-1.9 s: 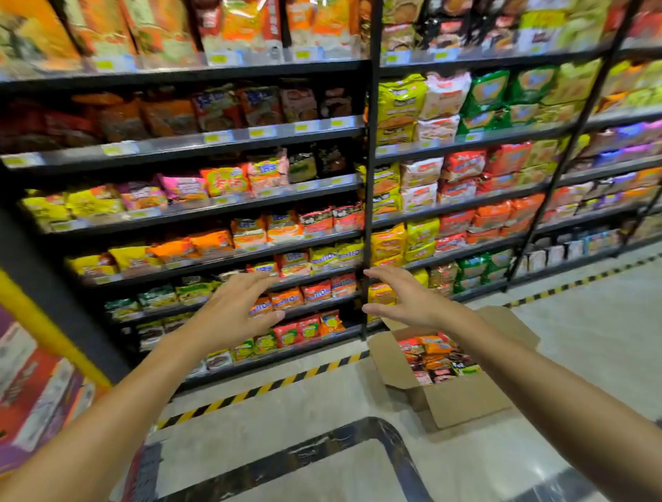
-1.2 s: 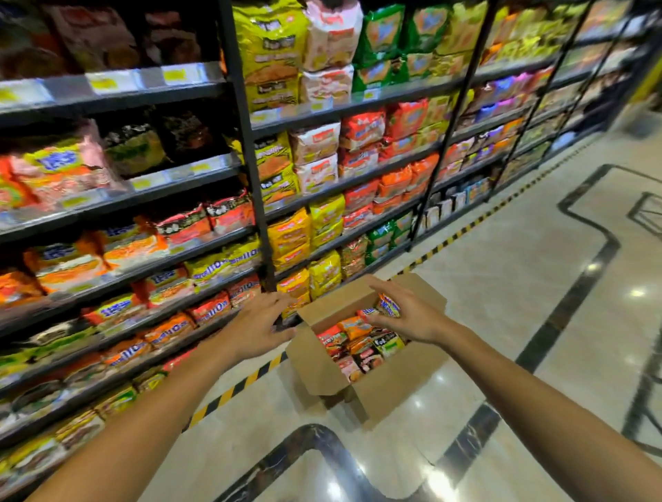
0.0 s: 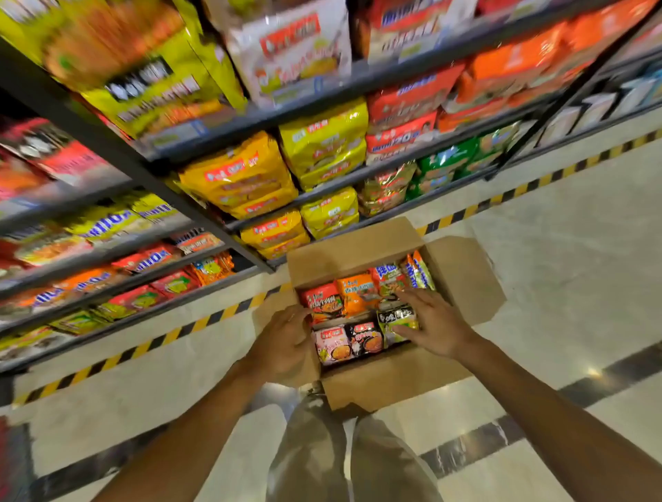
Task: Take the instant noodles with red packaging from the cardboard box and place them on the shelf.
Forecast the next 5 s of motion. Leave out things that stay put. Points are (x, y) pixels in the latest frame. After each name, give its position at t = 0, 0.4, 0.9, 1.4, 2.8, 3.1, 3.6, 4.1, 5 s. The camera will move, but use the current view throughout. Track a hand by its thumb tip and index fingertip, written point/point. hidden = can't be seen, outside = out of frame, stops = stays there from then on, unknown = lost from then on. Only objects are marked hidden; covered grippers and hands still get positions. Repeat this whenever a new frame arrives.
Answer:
red instant noodle packet: (323, 301) (323, 301) (322, 300) (326, 297) (267, 298) (259, 301) (228, 285) outside hidden
red instant noodle packet: hidden hidden hidden hidden (320, 299) (319, 298) (327, 267) (293, 169) hidden
left hand: (318, 336)/(305, 316) (326, 325)/(323, 311) (325, 306)/(307, 305) (332, 299)/(317, 302) (266, 308)/(258, 303) (258, 309)/(248, 304) (221, 294)/(209, 287) outside unknown
right hand: (389, 327)/(394, 291) (366, 319)/(372, 304) (365, 325)/(365, 306) (367, 327)/(366, 310) (324, 298)/(331, 309) (326, 299)/(331, 304) (326, 269)/(351, 276) (340, 203)/(331, 199) unknown

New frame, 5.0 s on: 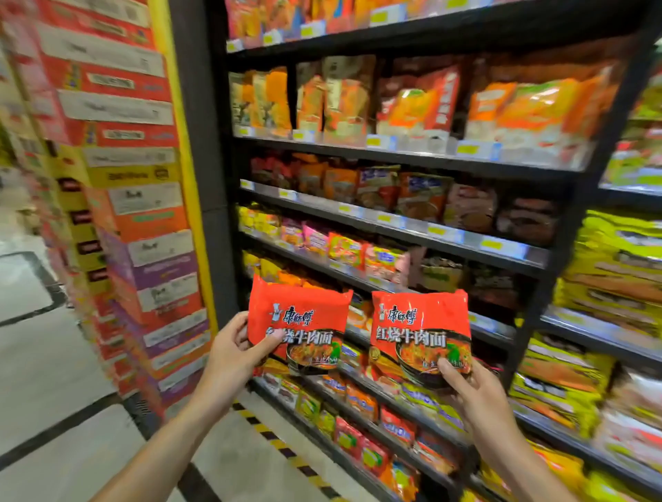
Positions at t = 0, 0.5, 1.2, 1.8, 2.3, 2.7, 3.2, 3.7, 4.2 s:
red instant noodle packet: (300, 325) (188, 273) (231, 209) (231, 192) (229, 161) (246, 156) (260, 170) (250, 169) (248, 167)
red instant noodle packet: (420, 334) (294, 269) (299, 210) (279, 193) (260, 176) (268, 172) stops
left hand: (284, 334)/(274, 316) (169, 276)/(161, 258) (220, 209)/(215, 200) (223, 193)/(220, 188) (221, 164)/(218, 158) (238, 159)/(235, 150) (252, 167)/(247, 158) (257, 182)/(262, 177) (255, 179)/(257, 176)
right hand: (439, 357)/(432, 347) (300, 279)/(317, 274) (306, 218)/(307, 217) (284, 203)/(286, 200) (259, 181)/(267, 182) (269, 179)/(273, 176) (271, 175)/(280, 176) (277, 168)/(279, 166) (273, 172)/(279, 179)

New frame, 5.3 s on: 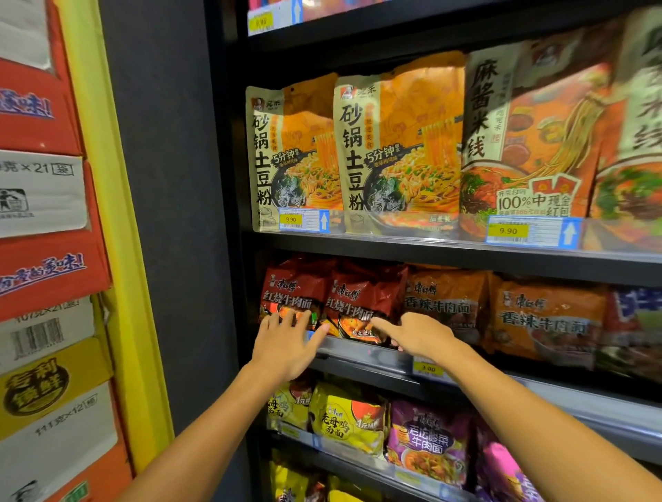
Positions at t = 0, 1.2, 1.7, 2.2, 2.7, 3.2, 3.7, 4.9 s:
left hand: (325, 326)/(307, 308) outside unknown

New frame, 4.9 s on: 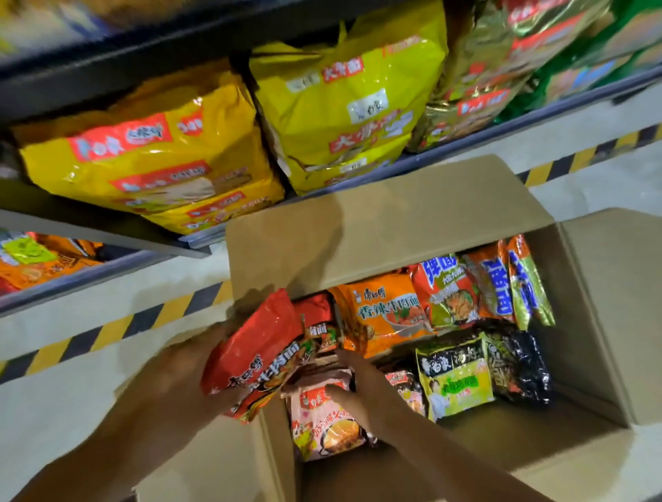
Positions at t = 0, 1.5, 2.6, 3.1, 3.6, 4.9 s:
red instant noodle packet: (257, 355) outside hidden hidden hidden hidden
red instant noodle packet: (313, 323) (322, 402) hidden hidden hidden hidden
left hand: (263, 388)/(252, 330) outside unknown
right hand: (322, 390)/(330, 349) (341, 422)/(363, 389) unknown

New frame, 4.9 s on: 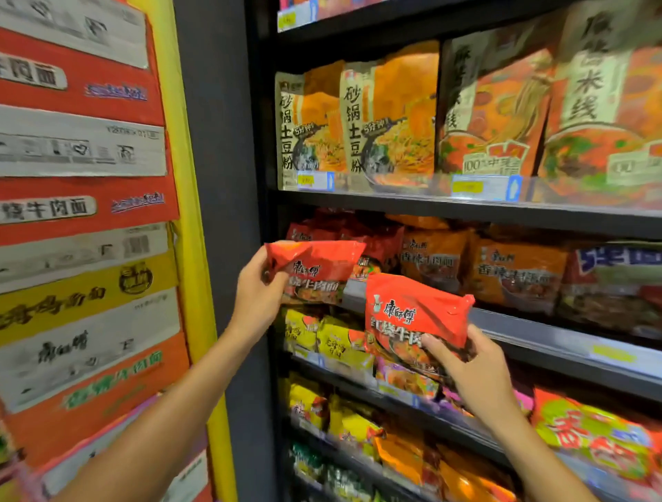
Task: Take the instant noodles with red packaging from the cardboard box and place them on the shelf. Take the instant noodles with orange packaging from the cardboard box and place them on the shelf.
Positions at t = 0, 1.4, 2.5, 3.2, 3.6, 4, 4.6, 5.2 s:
red instant noodle packet: (313, 271) (321, 249) (309, 250) (309, 250) (309, 250) (309, 250) hidden hidden
red instant noodle packet: (416, 326) (363, 250) (347, 254) (347, 252) (349, 251) (349, 251) hidden hidden
left hand: (283, 274)/(296, 247) (330, 284)/(335, 266) (323, 287)/(328, 263) (321, 284)/(324, 261) (360, 307)/(367, 280) (490, 409)/(502, 374) unknown
right hand: (425, 344)/(431, 333) (368, 264)/(376, 249) (351, 272)/(371, 263) (355, 263)/(373, 290) (385, 291)/(398, 274) (548, 432)/(566, 397) unknown

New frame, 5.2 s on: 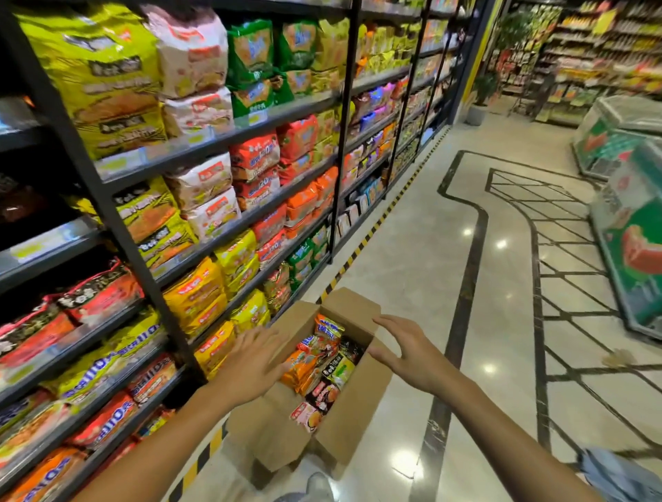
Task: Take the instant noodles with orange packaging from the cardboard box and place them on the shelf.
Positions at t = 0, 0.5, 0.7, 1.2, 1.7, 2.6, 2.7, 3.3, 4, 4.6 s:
orange instant noodle packet: (299, 370) (299, 370) (299, 370) (299, 370) (299, 370) (290, 376) (285, 381) (273, 387) (271, 384) (253, 344)
orange instant noodle packet: hidden hidden hidden hidden hidden (294, 353) (294, 353) (292, 367) (299, 365) (295, 316)
left hand: (290, 364)/(289, 335) (284, 303)/(276, 301) (279, 303)/(269, 298) (293, 306)/(282, 307) (297, 367)/(293, 364) (292, 374)/(286, 380) (288, 380)/(282, 384) (280, 387)/(272, 389) (277, 384)/(268, 386) (262, 347)/(250, 349)
right hand: (368, 346)/(374, 317) (343, 284)/(341, 270) (329, 275)/(326, 268) (327, 285)/(321, 279) (326, 336)/(320, 328) (319, 352)/(315, 345) (313, 354)/(310, 348) (293, 375)/(304, 356) (300, 372)/(303, 363) (302, 324)/(306, 321)

